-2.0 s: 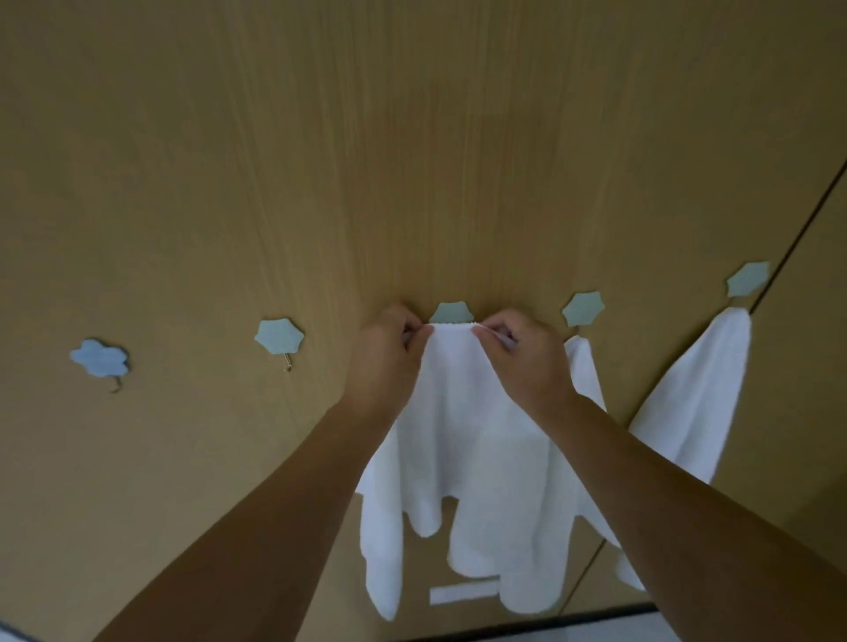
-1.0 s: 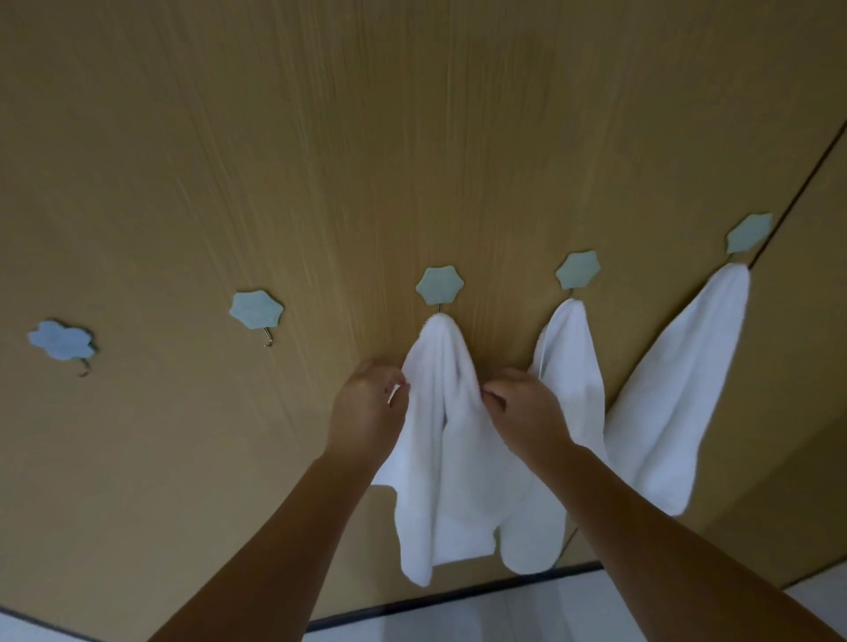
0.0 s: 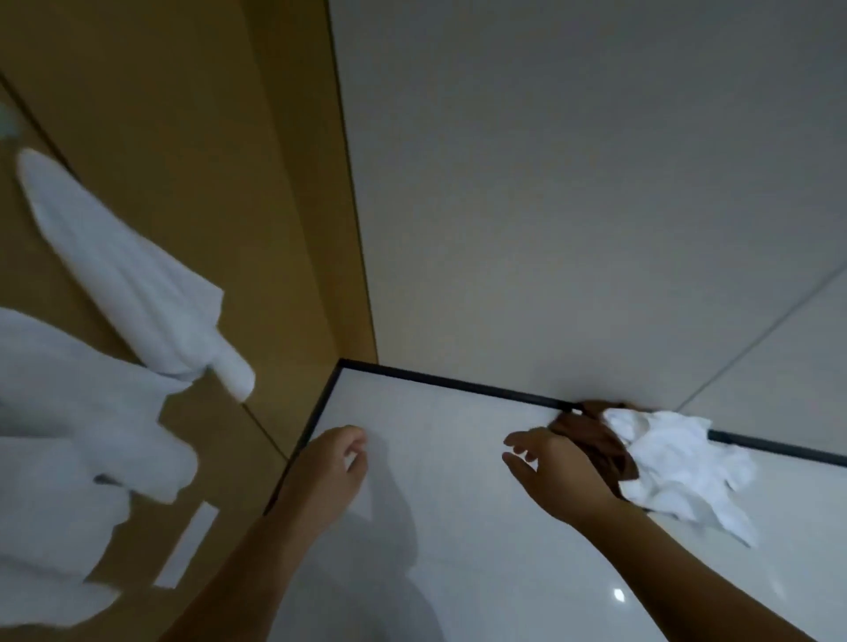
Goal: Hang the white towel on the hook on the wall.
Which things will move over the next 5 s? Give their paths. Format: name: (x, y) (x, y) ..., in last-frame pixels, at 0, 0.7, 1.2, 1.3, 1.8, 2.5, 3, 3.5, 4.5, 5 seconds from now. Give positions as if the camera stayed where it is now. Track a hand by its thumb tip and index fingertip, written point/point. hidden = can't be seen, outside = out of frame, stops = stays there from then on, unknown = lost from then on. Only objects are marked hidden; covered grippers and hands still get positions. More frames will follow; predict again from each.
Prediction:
white towel: (682, 466) (682, 466) (682, 466) (682, 466) (682, 466) (682, 466) (682, 466) (685, 459) outside outside
left hand: (364, 450)/(368, 432) (571, 486)/(577, 472) (620, 460)/(629, 452) (641, 458)/(647, 450) (741, 444)/(739, 436) (774, 396)/(771, 400) (692, 464)/(693, 465) (687, 491)/(686, 488) outside outside
right hand: (503, 452)/(501, 437) outside (760, 594)/(767, 584) (775, 570)/(780, 562) outside (836, 445)/(829, 444) (725, 493)/(721, 493) (717, 503)/(710, 503) outside outside

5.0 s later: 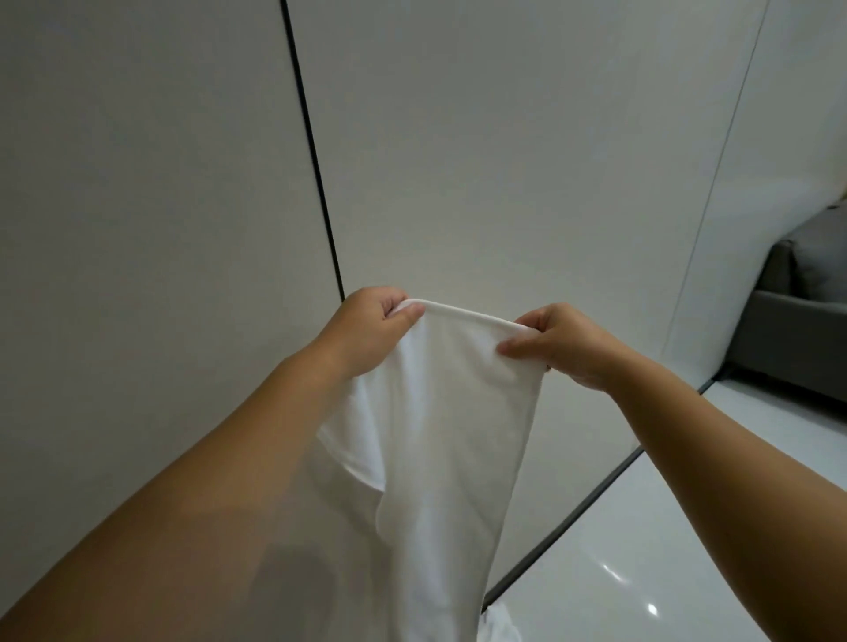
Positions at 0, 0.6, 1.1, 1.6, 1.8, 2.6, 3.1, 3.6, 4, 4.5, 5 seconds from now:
white towel: (443, 450) (450, 446) (422, 415) (457, 436) (456, 447) (358, 450) (425, 463) (373, 478) (394, 486) (248, 491) (144, 602)
left hand: (419, 303)/(391, 324) (423, 303)/(426, 318) (412, 217)/(407, 248) (414, 328)/(414, 304) (390, 321)/(399, 322) (263, 310)/(281, 305) (318, 297)/(318, 306) (295, 391)/(328, 364) (291, 343)/(301, 357) (171, 384)/(173, 410) outside
right hand: (498, 349)/(503, 351) (431, 285)/(433, 308) (469, 358)/(461, 375) (414, 294)/(416, 325) (401, 293)/(417, 326) (399, 327)/(425, 357) (379, 371)/(396, 383) (308, 316)/(321, 332) (312, 344)/(322, 358) (238, 376)/(247, 398) outside

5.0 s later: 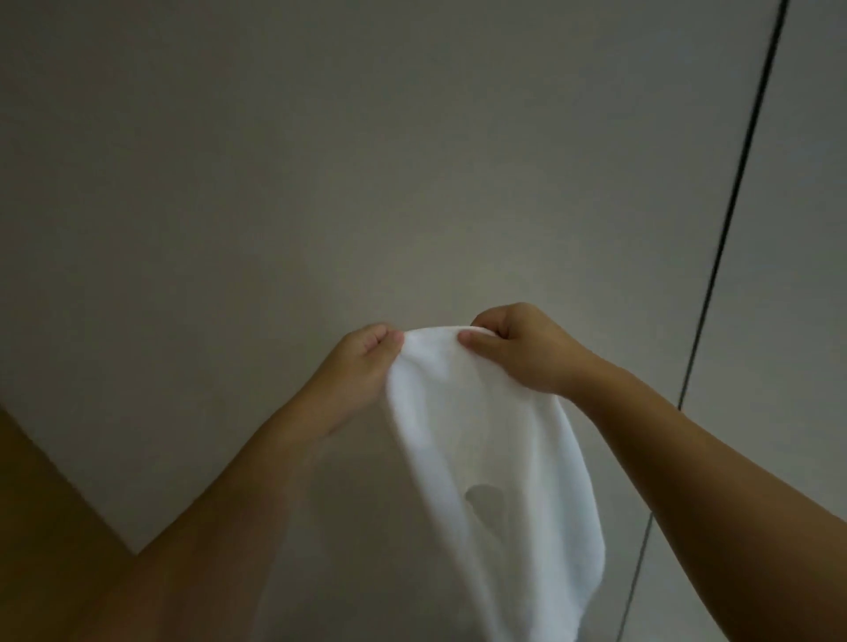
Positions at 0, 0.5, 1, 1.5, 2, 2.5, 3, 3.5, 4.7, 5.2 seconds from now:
white towel: (500, 457) outside hidden hidden hidden hidden hidden hidden hidden hidden
left hand: (403, 331)/(403, 360) (7, 623)/outside unknown
right hand: (463, 328)/(471, 354) (167, 537)/(200, 567) unknown

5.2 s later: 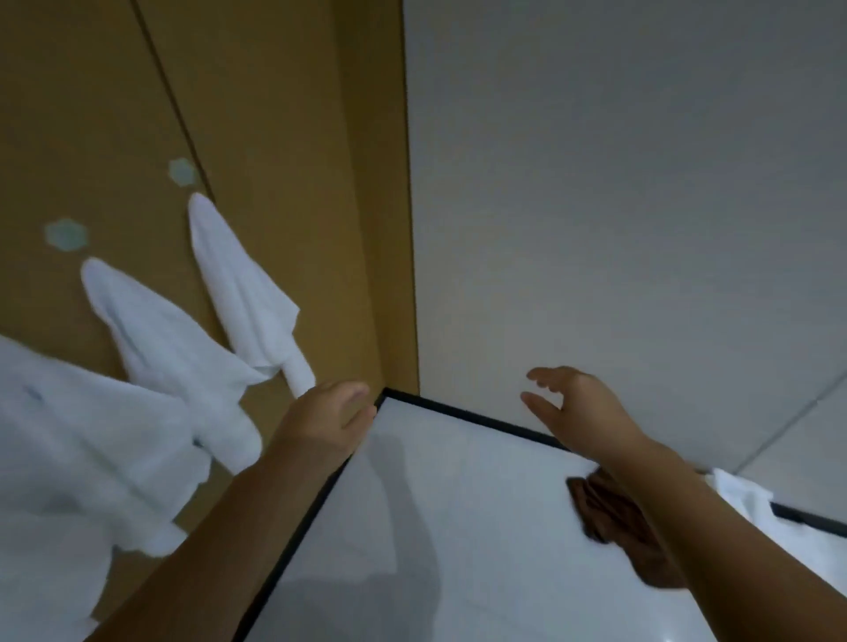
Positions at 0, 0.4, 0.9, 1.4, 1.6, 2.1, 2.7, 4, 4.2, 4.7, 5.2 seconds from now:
white towel: (744, 500) (744, 500) (744, 500) (744, 500) (744, 500) (744, 500) (744, 500) (811, 475) outside outside outside
left hand: (372, 404)/(367, 387) (505, 463)/(508, 443) (621, 563)/(625, 533) (770, 594)/(762, 562) (794, 570)/(782, 543) outside/(839, 445) outside (811, 453)/(803, 452) outside outside outside
right hand: (521, 393)/(523, 371) (711, 561)/(708, 538) outside outside outside outside outside outside outside outside outside

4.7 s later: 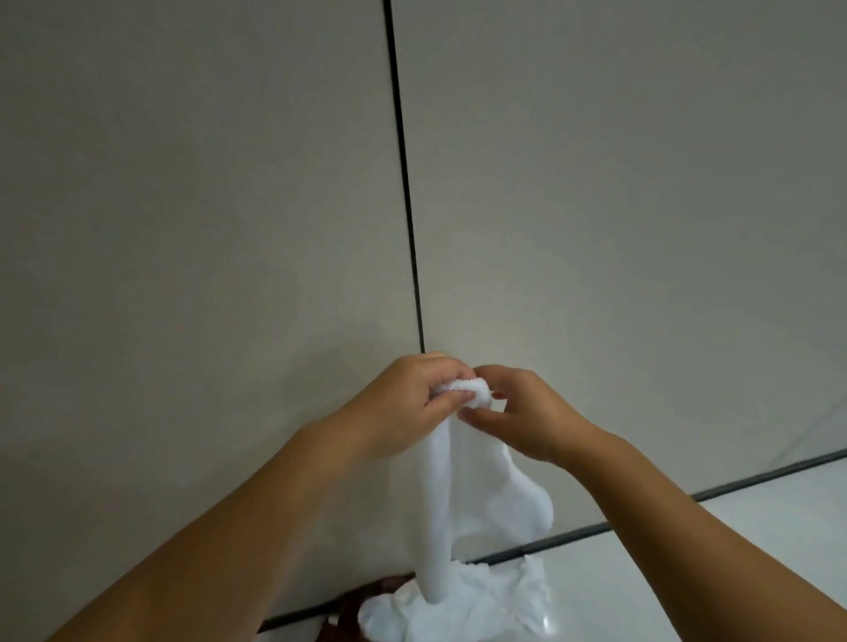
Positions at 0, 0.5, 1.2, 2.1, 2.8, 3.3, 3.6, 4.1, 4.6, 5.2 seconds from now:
white towel: (463, 483) (516, 476) (445, 412) (366, 470) (258, 484) (43, 587) outside hidden hidden hidden
left hand: (469, 388)/(477, 388) (468, 361)/(463, 334) (386, 258)/(377, 270) (296, 357)/(307, 357) (160, 347)/(152, 370) outside outside unknown
right hand: (457, 407)/(454, 391) (509, 285)/(486, 289) (524, 294)/(550, 294) (340, 296)/(348, 299) (265, 356)/(274, 357) outside outside unknown

